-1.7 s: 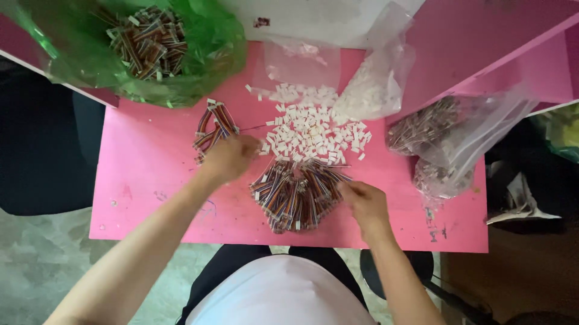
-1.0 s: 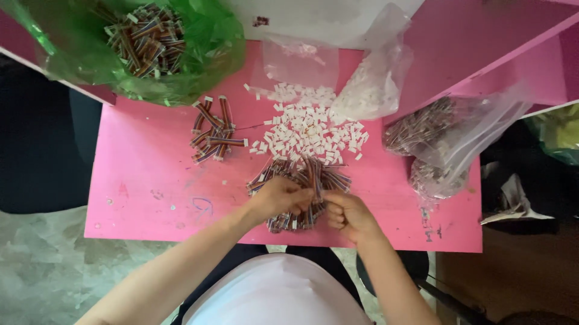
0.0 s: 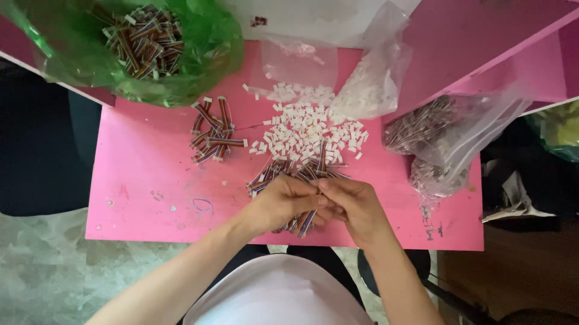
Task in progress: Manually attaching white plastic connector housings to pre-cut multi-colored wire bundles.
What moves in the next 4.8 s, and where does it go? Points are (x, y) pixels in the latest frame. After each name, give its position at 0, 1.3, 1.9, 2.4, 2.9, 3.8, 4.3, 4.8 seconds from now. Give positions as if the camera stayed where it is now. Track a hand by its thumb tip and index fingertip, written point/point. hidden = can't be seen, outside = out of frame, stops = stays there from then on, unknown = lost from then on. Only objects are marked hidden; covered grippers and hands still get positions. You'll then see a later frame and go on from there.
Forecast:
multi-colored wire bundle: (309, 215) (285, 216) (286, 213) (290, 211) (291, 210) hidden hidden (213, 148)
white connector housing: hidden (324, 208) (325, 207) (323, 206) (317, 204) (320, 193) (316, 196) (271, 175)
left hand: (322, 200)/(330, 206) (310, 214)/(312, 221) (310, 213)/(310, 219) (311, 213)/(311, 219) (308, 207)/(305, 213) (316, 203)/(310, 210) (304, 202)/(300, 202) (241, 148)/(238, 134)
right hand: (327, 186)/(315, 185) (337, 207)/(326, 200) (340, 207)/(327, 199) (338, 206)/(328, 197) (322, 210)/(321, 200) (325, 199)/(322, 192) (318, 204)/(317, 195) (337, 169)/(337, 169)

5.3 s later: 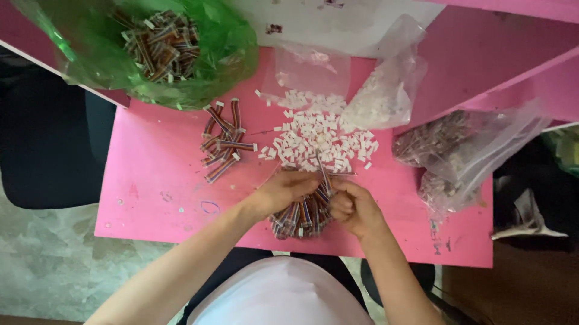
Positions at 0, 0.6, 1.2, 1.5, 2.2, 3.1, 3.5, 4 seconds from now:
multi-colored wire bundle: (323, 173) (320, 182) (317, 219) (314, 215) (304, 219) (300, 219) (297, 213) (295, 211)
left hand: (313, 184)/(319, 182) (323, 163)/(336, 169) (336, 201)/(342, 208) (331, 197)/(337, 203) (322, 209)/(328, 215) (324, 213)/(327, 222) (320, 212)/(319, 223) (321, 209)/(320, 220)
right hand: (340, 183)/(337, 186) (323, 205)/(311, 209) (340, 184)/(336, 185) (344, 187)/(337, 188) (347, 191)/(336, 187) (347, 197)/(331, 205) (348, 201)/(329, 198) (348, 206)/(334, 197)

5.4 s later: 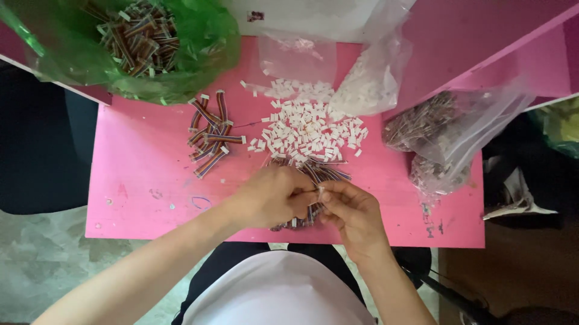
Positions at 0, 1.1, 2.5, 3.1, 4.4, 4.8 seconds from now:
multi-colored wire bundle: (306, 191) (310, 179) (224, 129) stops
white connector housing: (321, 190) (320, 182) (240, 113) stops
multi-colored wire bundle: hidden hidden (315, 177) (312, 209) (294, 215) (289, 210)
left hand: (311, 197)/(302, 205) (310, 189)/(309, 180) (314, 189)/(323, 194) (326, 200)/(332, 205) (315, 212)/(317, 219) (311, 207)/(313, 215)
right hand: (326, 196)/(323, 188) (327, 186)/(322, 180) (320, 200)/(316, 207) (337, 181)/(324, 184) (336, 204)/(320, 197) (342, 203)/(329, 194)

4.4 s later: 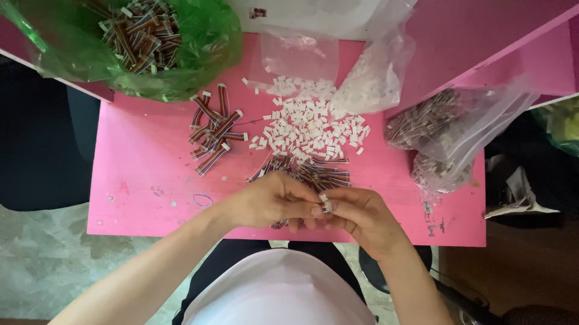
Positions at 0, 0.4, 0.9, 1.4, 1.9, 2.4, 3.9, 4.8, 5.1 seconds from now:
multi-colored wire bundle: (294, 215) (290, 210) (290, 209) (292, 209) (283, 208) (290, 208) (291, 211) (310, 192) (307, 188)
white connector housing: (326, 204) (328, 203) (327, 202) (322, 202) (320, 203) (320, 202) (323, 205) (320, 192) (316, 190)
left hand: (316, 212)/(318, 218) (311, 206)/(313, 215) (316, 208)/(311, 217) (313, 207)/(311, 215) (307, 206)/(308, 214) (310, 206)/(306, 214) (313, 206)/(310, 214) (308, 200)/(304, 207) (304, 195)/(300, 199)
right hand: (336, 204)/(321, 197) (342, 203)/(329, 194) (342, 202)/(328, 194) (337, 201)/(325, 194) (328, 206)/(323, 197) (332, 204)/(322, 195) (336, 206)/(324, 197) (326, 197)/(322, 188) (318, 194)/(315, 186)

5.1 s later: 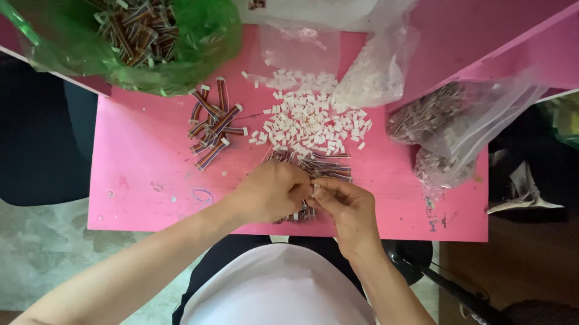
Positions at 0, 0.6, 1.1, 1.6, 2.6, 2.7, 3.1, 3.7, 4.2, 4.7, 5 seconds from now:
multi-colored wire bundle: (306, 185) (216, 130) (232, 131) stops
white connector housing: (316, 187) (279, 150) (247, 119) stops
multi-colored wire bundle: hidden hidden hidden (333, 158) (339, 155) (340, 156) (330, 172) (318, 169) (310, 192) (303, 202) (303, 205)
handful of white connector housings: (358, 128) (360, 123) (350, 129) (363, 122) (376, 168) (373, 169) (363, 190) (360, 179) (357, 167) (357, 206) (349, 199)
left hand: (303, 192)/(299, 196) (222, 128)/(222, 124) (245, 168)/(245, 160) (309, 170)/(307, 167) (320, 165)/(321, 155) (323, 166)/(324, 158) (314, 169)/(326, 160) (314, 149)/(330, 152) (325, 172)/(333, 177) (323, 191)/(332, 198) (324, 195)/(331, 203)
right hand: (318, 191)/(315, 183) (352, 126)/(371, 110) (344, 130)/(352, 124) (362, 113)/(359, 119) (374, 148)/(359, 163) (371, 148)/(362, 166) (351, 177)/(342, 187) (333, 186)/(326, 188) (341, 159)/(330, 165) (342, 184)/(326, 173) (335, 176)/(330, 179)

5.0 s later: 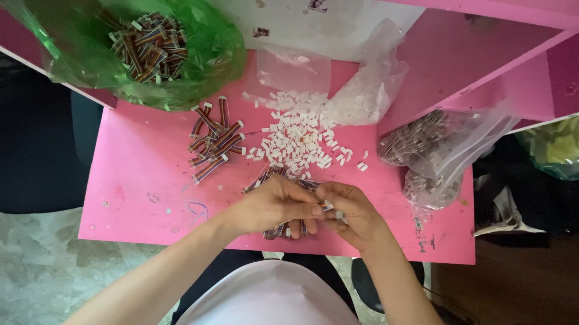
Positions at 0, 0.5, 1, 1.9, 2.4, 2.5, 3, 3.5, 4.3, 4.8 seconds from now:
multi-colored wire bundle: (294, 218) (293, 217) (291, 207) (284, 200) (291, 201) (292, 199) (298, 194) (265, 168) (229, 140) (229, 140)
white connector housing: hidden (331, 179) (317, 190) (319, 196) (313, 195) (314, 195) (311, 195) (283, 167) (245, 129) (245, 129)
handful of white connector housings: (337, 214) (342, 205) (341, 214) (350, 216) (350, 210) (349, 207) (345, 202) (338, 199) (332, 209) (328, 216)
multi-colored wire bundle: hidden hidden hidden hidden hidden hidden hidden hidden (293, 208) (304, 198)
left hand: (315, 209)/(321, 217) (317, 209)/(320, 216) (309, 200)/(313, 207) (308, 200)/(307, 206) (306, 202)/(301, 209) (306, 201)/(300, 209) (303, 198)/(297, 207) (261, 170)/(256, 166) (289, 214)/(280, 224) (305, 200)/(313, 200)
right hand: (324, 192)/(320, 194) (340, 178)/(329, 183) (327, 194)/(316, 187) (330, 197)/(319, 190) (324, 197)/(317, 190) (322, 197)/(317, 190) (316, 199)/(314, 192) (312, 191)/(315, 201) (289, 225)/(301, 224) (305, 220)/(302, 222)

